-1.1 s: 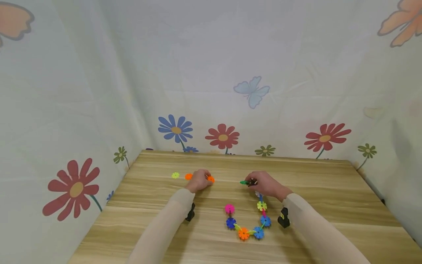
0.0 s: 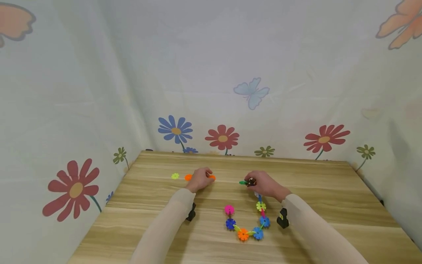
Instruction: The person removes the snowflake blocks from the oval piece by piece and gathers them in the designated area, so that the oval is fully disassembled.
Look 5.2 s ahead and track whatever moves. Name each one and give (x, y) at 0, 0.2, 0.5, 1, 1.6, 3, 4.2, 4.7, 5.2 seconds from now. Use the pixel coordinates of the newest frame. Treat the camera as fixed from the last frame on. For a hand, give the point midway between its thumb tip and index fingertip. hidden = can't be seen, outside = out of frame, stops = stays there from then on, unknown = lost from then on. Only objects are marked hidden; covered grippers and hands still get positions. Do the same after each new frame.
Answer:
green snowflake block: (243, 183) (243, 183) (242, 183) (240, 183) (240, 183) (235, 181) (235, 181) (215, 178) (198, 180)
brown snowflake block: (251, 182) (251, 181) (249, 182) (248, 182) (247, 181) (240, 181) (241, 181) (243, 180) (245, 179)
multicolored snowflake block chain: (264, 221) (265, 221) (264, 221) (264, 221) (264, 220) (266, 214) stops
left hand: (209, 176) (214, 176) (221, 179) (231, 181) (234, 182) (233, 181) (231, 181) (214, 178) (198, 179)

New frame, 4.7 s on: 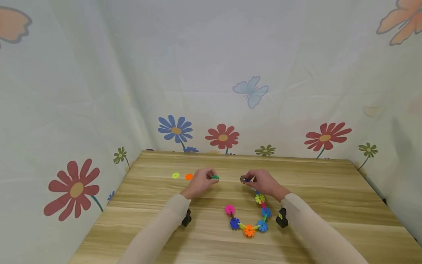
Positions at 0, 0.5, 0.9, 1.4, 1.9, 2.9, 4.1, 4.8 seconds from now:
green snowflake block: (215, 177) (198, 180) (187, 181) (179, 185) (174, 187) hidden (172, 186) (172, 186)
left hand: (214, 178) (198, 179) (187, 180) (179, 185) (174, 187) (192, 181) (231, 181) (232, 181)

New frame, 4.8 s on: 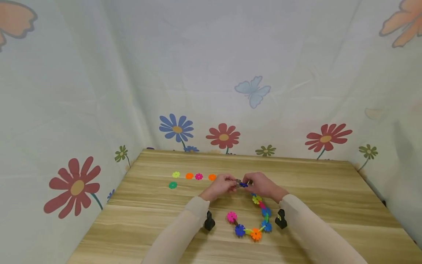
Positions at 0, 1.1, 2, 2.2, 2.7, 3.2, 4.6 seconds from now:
brown snowflake block: (237, 183) (235, 186) (233, 185) (231, 187) (221, 185) (210, 185) (186, 185)
left hand: (232, 181) (232, 183) (230, 183) (229, 184) (219, 182) (209, 185) (185, 186)

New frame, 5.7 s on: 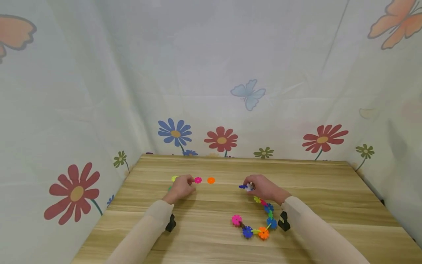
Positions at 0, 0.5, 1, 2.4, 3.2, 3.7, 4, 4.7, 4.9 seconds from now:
dark blue snowflake block: (243, 187) (241, 186) (238, 186) (235, 186) (233, 186) (231, 187) (222, 188) (204, 192) (200, 194)
white snowflake block: (250, 188) (248, 185) (245, 187) (241, 186) (240, 187) (243, 187) stops
left hand: (191, 185) (213, 186) (229, 187) (233, 187) (232, 186) (228, 187) (219, 188) (204, 191) (200, 194)

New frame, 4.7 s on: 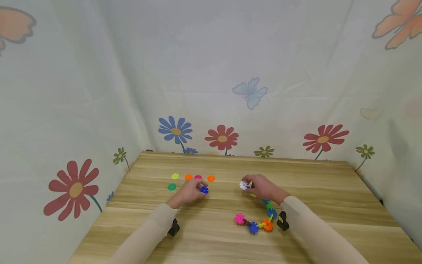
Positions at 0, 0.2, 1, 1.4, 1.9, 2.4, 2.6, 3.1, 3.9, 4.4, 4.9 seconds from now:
white snowflake block: (244, 186) (244, 185) (244, 185) (244, 185) (242, 186) (241, 187) (241, 188) (239, 188) (237, 191) stops
left hand: (204, 189) (200, 192) (196, 190) (195, 189) (211, 185) (231, 187) (235, 187) (234, 187) (231, 191) (233, 189) (233, 188)

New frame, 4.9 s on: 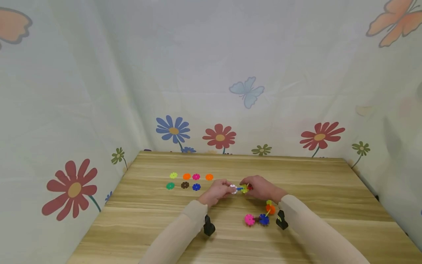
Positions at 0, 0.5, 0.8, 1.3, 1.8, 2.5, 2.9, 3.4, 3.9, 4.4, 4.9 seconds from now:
white snowflake block: (233, 188) (230, 187) (225, 187) (213, 189) (208, 195) (210, 191) (210, 188) stops
left hand: (230, 186) (227, 185) (222, 186) (212, 188) (206, 194) (207, 192) (207, 188) (207, 186) (215, 185) (233, 186) (231, 187)

